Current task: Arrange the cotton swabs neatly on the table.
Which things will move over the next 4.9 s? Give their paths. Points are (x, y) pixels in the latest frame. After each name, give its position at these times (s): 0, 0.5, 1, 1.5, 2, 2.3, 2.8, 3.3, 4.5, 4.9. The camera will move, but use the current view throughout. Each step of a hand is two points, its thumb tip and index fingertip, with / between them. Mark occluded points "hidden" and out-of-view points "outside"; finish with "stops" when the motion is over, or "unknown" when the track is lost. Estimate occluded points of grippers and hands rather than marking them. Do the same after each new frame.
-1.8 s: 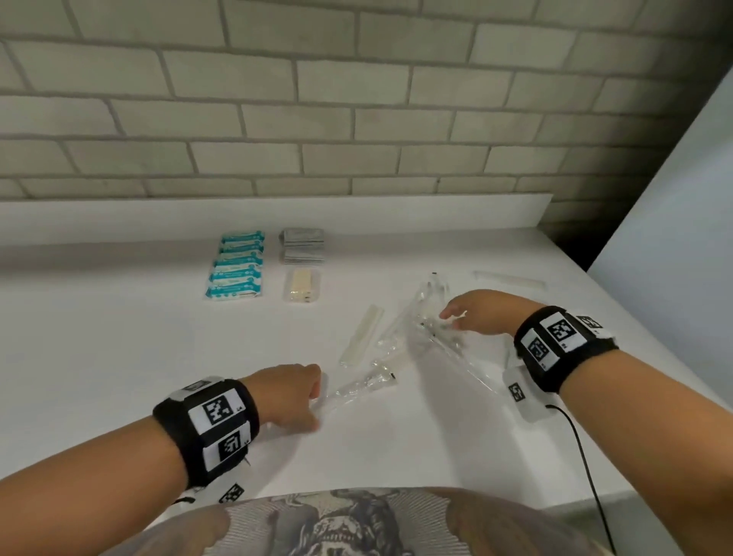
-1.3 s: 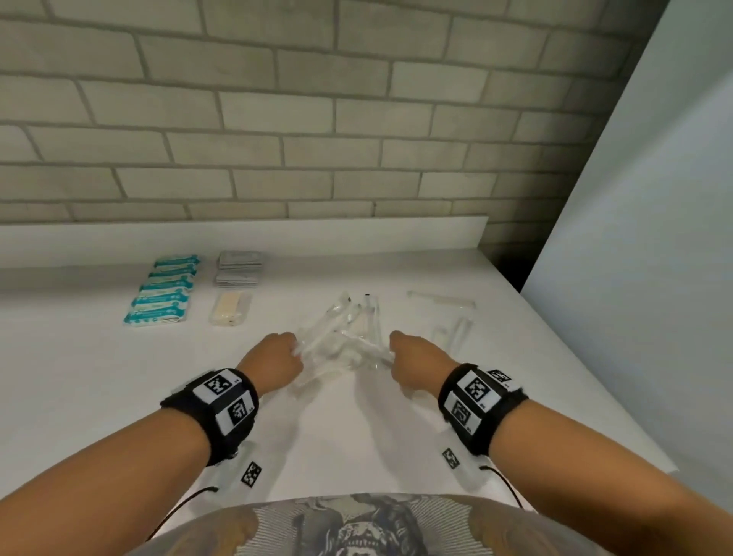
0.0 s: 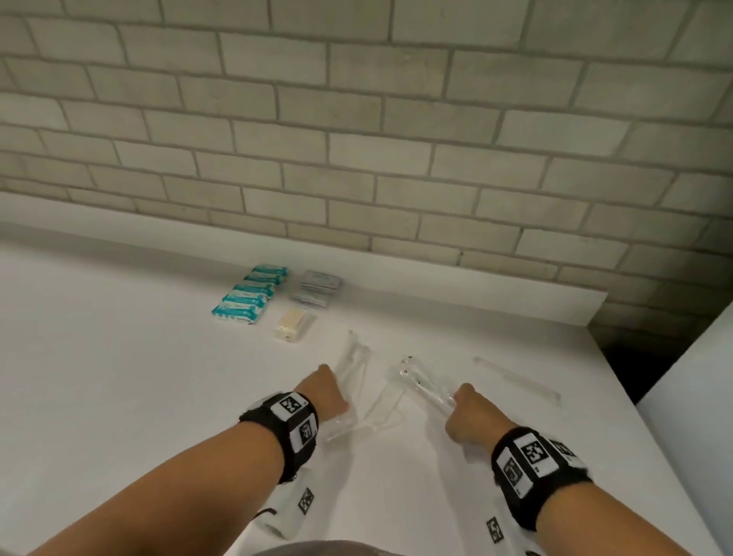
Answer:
long swab in clear wrapper: (346, 362) (386, 347) (350, 371) (360, 341) (364, 313) stops
long swab in clear wrapper: (360, 373) (402, 345) (376, 351) (384, 354) (374, 315) stops
long swab in clear wrapper: (421, 387) (439, 349) (409, 351) (409, 351) (409, 351) (416, 364) (401, 336) (383, 315) stops
long swab in clear wrapper: (427, 384) (447, 351) (441, 363) (441, 363) (441, 363) (441, 363) (441, 363) (441, 363) (398, 319) (396, 318)
long swab in clear wrapper: (433, 383) (455, 350) (453, 376) (453, 376) (453, 376) hidden hidden hidden hidden (446, 383)
left hand: (345, 398)/(327, 375) (386, 377)/(377, 380) (339, 396)/(348, 356) (348, 371)/(354, 338) (361, 334)/(360, 312) (380, 347)/(383, 317) (369, 341)/(375, 322) (374, 341)/(385, 316) (376, 345)/(390, 323) (385, 351)/(403, 332)
right hand: (461, 423)/(457, 408) (441, 392)/(441, 390) (357, 386)/(357, 365) (381, 391)/(384, 359) (368, 340)/(371, 320) (406, 325)/(413, 320) (416, 333)/(417, 321) (395, 328)/(396, 315) (401, 328)/(396, 320) (436, 351)/(447, 356)

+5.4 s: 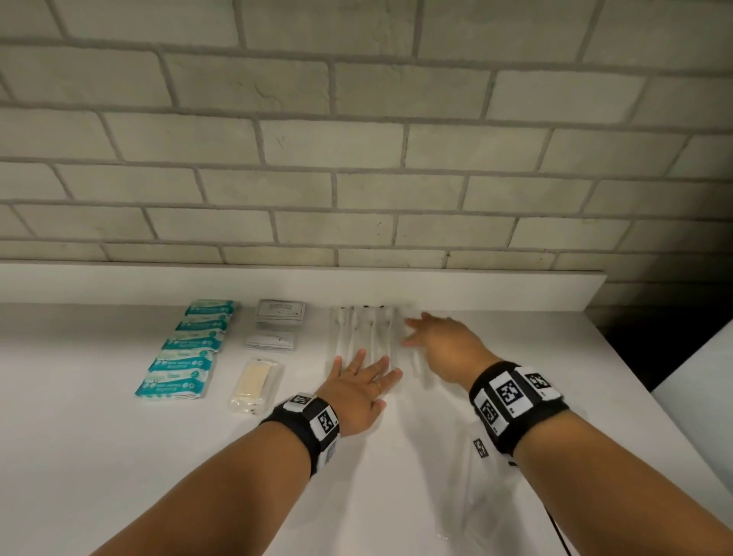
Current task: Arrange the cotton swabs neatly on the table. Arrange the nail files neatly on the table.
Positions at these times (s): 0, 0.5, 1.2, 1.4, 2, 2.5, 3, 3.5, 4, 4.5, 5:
long swab in clear wrapper: (415, 350) (409, 345) (397, 346) stops
pale nail file in clear sleeve: hidden hidden hidden outside outside outside (481, 544) (490, 525) (469, 376) (473, 368) (451, 359)
pale nail file in clear sleeve: (546, 406) (546, 406) (546, 406) (546, 406) (546, 406) (546, 406) (546, 406) (517, 406) (507, 376) (514, 347) (494, 371)
left hand: (381, 398)/(398, 367) (381, 399)/(397, 365) (383, 398)/(395, 359) (399, 418)/(410, 380) (451, 490)/(433, 459) (439, 519)/(418, 499) outside/(456, 507) (475, 555)/(466, 528) (488, 385)/(477, 380) (479, 353)/(472, 358) (456, 401)/(454, 364)
right hand: (433, 347)/(403, 339) (408, 383)/(411, 361) (411, 379)/(408, 338) (456, 397)/(445, 369) (529, 512)/(510, 483) (562, 538)/(589, 514) (565, 525)/(570, 512) (523, 448)/(530, 408) (527, 386)/(516, 387) (544, 350)/(544, 341) (508, 397)/(491, 363)

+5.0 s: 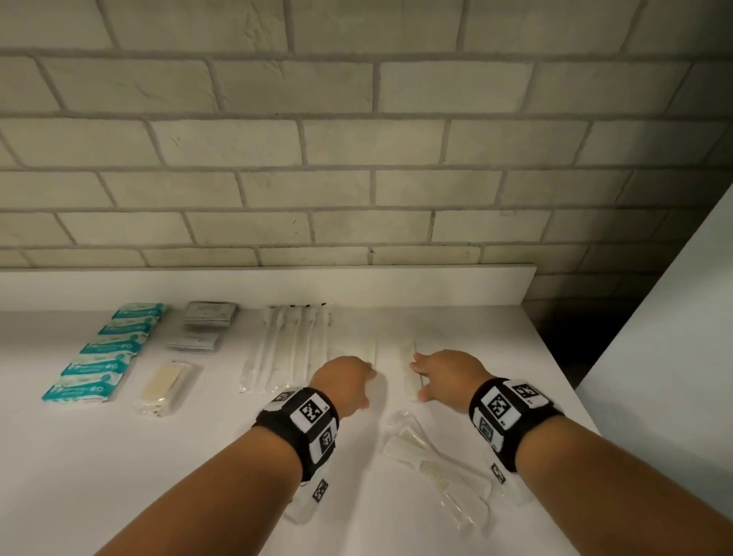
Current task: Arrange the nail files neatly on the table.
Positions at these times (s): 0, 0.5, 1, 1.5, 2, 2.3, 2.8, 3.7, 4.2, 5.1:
pale nail file in clear sleeve: (366, 355) (360, 344) (363, 343) (364, 342) (368, 342) (364, 343) (366, 335) (372, 350) stops
pale nail file in clear sleeve: (410, 367) (392, 364) stops
pale nail file in clear sleeve: (419, 441) (419, 441) (419, 441) (429, 369) (439, 326) (417, 358) (420, 350) stops
pale nail file in clear sleeve: (435, 462) (435, 462) (435, 462) (449, 407) (443, 405) (443, 405) (454, 379) (462, 368) (464, 362) (464, 362)
pale nail file in clear sleeve: (449, 492) (449, 492) (449, 492) (449, 492) (449, 492) (449, 492) (449, 492) (449, 492) (451, 484) (500, 364)
left hand: (367, 398)/(373, 361) (372, 382)/(371, 351) (371, 383)/(369, 354) (371, 383)/(371, 353) (373, 380)/(373, 348) (372, 379)/(373, 347) (379, 373)/(380, 340) (428, 394)/(428, 370) (402, 387)/(428, 369) (469, 388)/(458, 359)
right hand: (421, 392)/(411, 358) (401, 384)/(398, 343) (402, 415)/(405, 389) (425, 357)/(426, 356) (439, 320)/(439, 323) (462, 365)/(432, 360) (460, 393)/(451, 359) (456, 381)/(447, 343) (427, 474)/(436, 431) (498, 392)/(486, 366)

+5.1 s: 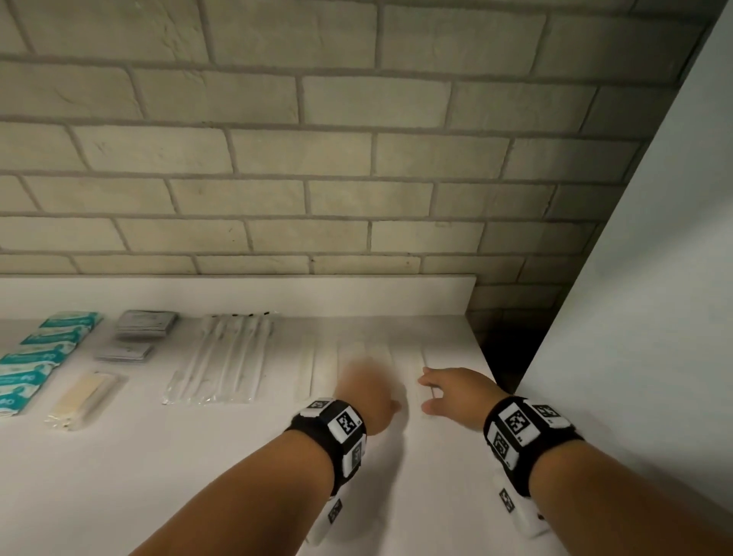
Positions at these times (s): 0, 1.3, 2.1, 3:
pale nail file in clear sleeve: (360, 352) (363, 370) (362, 362) (354, 361)
pale nail file in clear sleeve: (427, 374) (417, 365) stops
left hand: (398, 398)/(393, 369) (356, 388)/(360, 362) (325, 392)/(332, 367) (297, 404)/(307, 365)
right hand: (426, 402)/(419, 376) (413, 393)/(403, 373) (371, 398)/(360, 389) (344, 412)/(336, 385)

